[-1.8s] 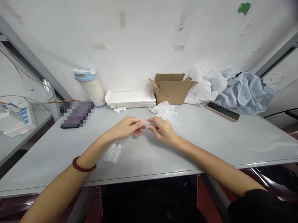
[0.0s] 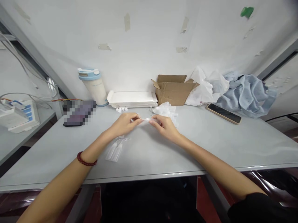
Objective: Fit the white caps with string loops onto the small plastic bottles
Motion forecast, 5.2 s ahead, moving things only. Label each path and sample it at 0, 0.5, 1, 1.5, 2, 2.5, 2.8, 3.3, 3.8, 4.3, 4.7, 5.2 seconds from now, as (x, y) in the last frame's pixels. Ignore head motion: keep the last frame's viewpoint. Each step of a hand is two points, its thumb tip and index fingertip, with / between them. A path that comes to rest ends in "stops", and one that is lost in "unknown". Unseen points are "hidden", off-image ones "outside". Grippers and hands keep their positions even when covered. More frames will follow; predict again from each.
small translucent plastic bottle: (150, 121) (159, 110) (160, 110) (159, 110) (159, 110) hidden hidden hidden hidden hidden hidden hidden
small translucent plastic bottle: (117, 153) (117, 153) (117, 153) (117, 153) (117, 153) (117, 154) (128, 151) (148, 126) (145, 125) (145, 127) (146, 128) (149, 125)
white cap with string loop: hidden hidden hidden hidden (130, 117) (131, 117) (133, 114) (136, 115) (141, 120) (143, 123) (142, 121) (144, 120)
left hand: (143, 120)/(142, 123) (126, 112)/(129, 110) (128, 112)/(133, 113) (132, 116)/(136, 116) (128, 117)/(133, 117) (128, 117)/(133, 117) (134, 115)/(136, 114) (139, 114)/(137, 114) (142, 122)/(143, 119) (144, 123)/(143, 123) (144, 122)/(143, 120) (145, 122)/(145, 119)
right hand: (150, 120)/(151, 123) (160, 113)/(160, 111) (158, 114)/(158, 112) (149, 125)/(147, 124) (130, 157)/(125, 146) (119, 163)/(118, 152) (126, 157)/(127, 148) (147, 127)/(143, 128) (148, 131)/(141, 133) (149, 132)/(140, 136) (145, 126)/(148, 127) (148, 120)/(150, 123)

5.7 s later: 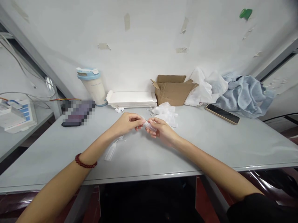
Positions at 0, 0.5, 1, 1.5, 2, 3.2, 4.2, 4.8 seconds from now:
left hand: (147, 121)/(145, 126) (147, 120)/(147, 124) (147, 122)/(146, 124) (146, 122)/(137, 131) (147, 125)/(149, 125) (147, 125)/(147, 127) (147, 122)/(144, 129) (148, 124)/(146, 131)

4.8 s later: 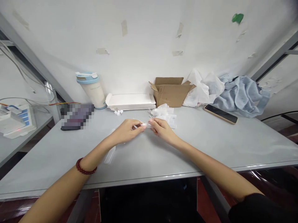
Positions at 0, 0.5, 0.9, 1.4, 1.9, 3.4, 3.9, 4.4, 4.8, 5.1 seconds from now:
small translucent plastic bottle: (149, 125) (150, 125) (149, 125) (150, 126) (151, 126) (159, 115) (162, 113) (161, 115) (159, 116) (158, 116)
white cap with string loop: (144, 125) (145, 125) (145, 125) (146, 125) (148, 126) (154, 112) (156, 111) (154, 114) (153, 114) hidden
white cap with string loop: hidden hidden hidden hidden hidden hidden (119, 113) (120, 114) (121, 116) (127, 117)
left hand: (147, 126)/(145, 133) (147, 126)/(142, 135) (145, 126)/(144, 132) (148, 125)/(146, 132) (149, 128)/(147, 133) (133, 117)/(133, 119) (119, 115)/(121, 112) (119, 115)/(122, 114) (121, 116)/(123, 115) (129, 117)/(128, 119)
right hand: (149, 119)/(154, 128) (148, 123)/(147, 127) (148, 122)/(151, 127) (150, 124)/(150, 128) (150, 120)/(158, 126) (156, 112)/(160, 118) (160, 114)/(161, 112) (158, 116)/(158, 115) (157, 117)/(156, 113) (146, 131)/(144, 129)

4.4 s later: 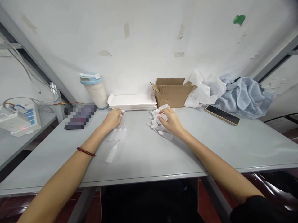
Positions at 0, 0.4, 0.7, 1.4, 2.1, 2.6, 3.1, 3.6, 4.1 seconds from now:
small translucent plastic bottle: (112, 155) (112, 155) (112, 155) (111, 155) (124, 156) (143, 132) (146, 128) (146, 125) (146, 126)
white cap with string loop: (122, 115) (123, 116) (129, 117) hidden hidden (136, 115) (141, 119) (141, 121) (142, 123)
left hand: (121, 115)/(124, 114) (123, 116)/(125, 115) (130, 117)/(129, 119) (135, 114)/(130, 119) (135, 113)/(131, 118) (139, 115)/(135, 120) (143, 119)/(140, 124) (142, 122)/(143, 122) (144, 124)/(144, 126)
right hand: (159, 117)/(159, 116) (158, 117)/(157, 114) (147, 131)/(145, 129) (97, 169)/(115, 149) (118, 166)/(127, 152) (141, 135)/(140, 129) (143, 133)/(143, 126) (147, 126)/(142, 121) (147, 127)/(141, 124)

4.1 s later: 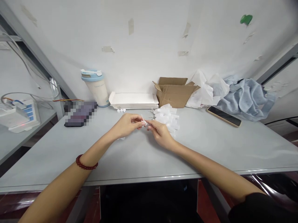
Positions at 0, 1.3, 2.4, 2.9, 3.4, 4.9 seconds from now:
left hand: (146, 123)/(146, 125) (146, 123)/(145, 126) (149, 122)/(144, 131) (151, 126)/(150, 127) (151, 121)/(146, 131) (151, 128)/(144, 136)
right hand: (149, 126)/(143, 123) (147, 125)/(148, 122) (151, 123)/(149, 124) (153, 117)/(159, 128) (153, 122)/(150, 122) (152, 119)/(158, 130)

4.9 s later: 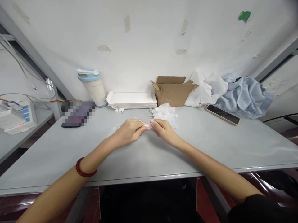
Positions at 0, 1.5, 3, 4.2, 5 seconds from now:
small translucent plastic bottle: (150, 126) (154, 126) (162, 113) (160, 113) hidden
white cap with string loop: (146, 126) (150, 126) (156, 111) hidden hidden
white cap with string loop: hidden hidden hidden (121, 115) (128, 114)
left hand: (149, 128)/(142, 135) (150, 126)/(145, 133) (122, 112)/(127, 112) (121, 116)/(123, 116) (130, 114)/(129, 112)
right hand: (150, 119)/(157, 129) (153, 117)/(154, 129) (160, 112)/(159, 108) (143, 134)/(140, 130) (122, 138)/(121, 134)

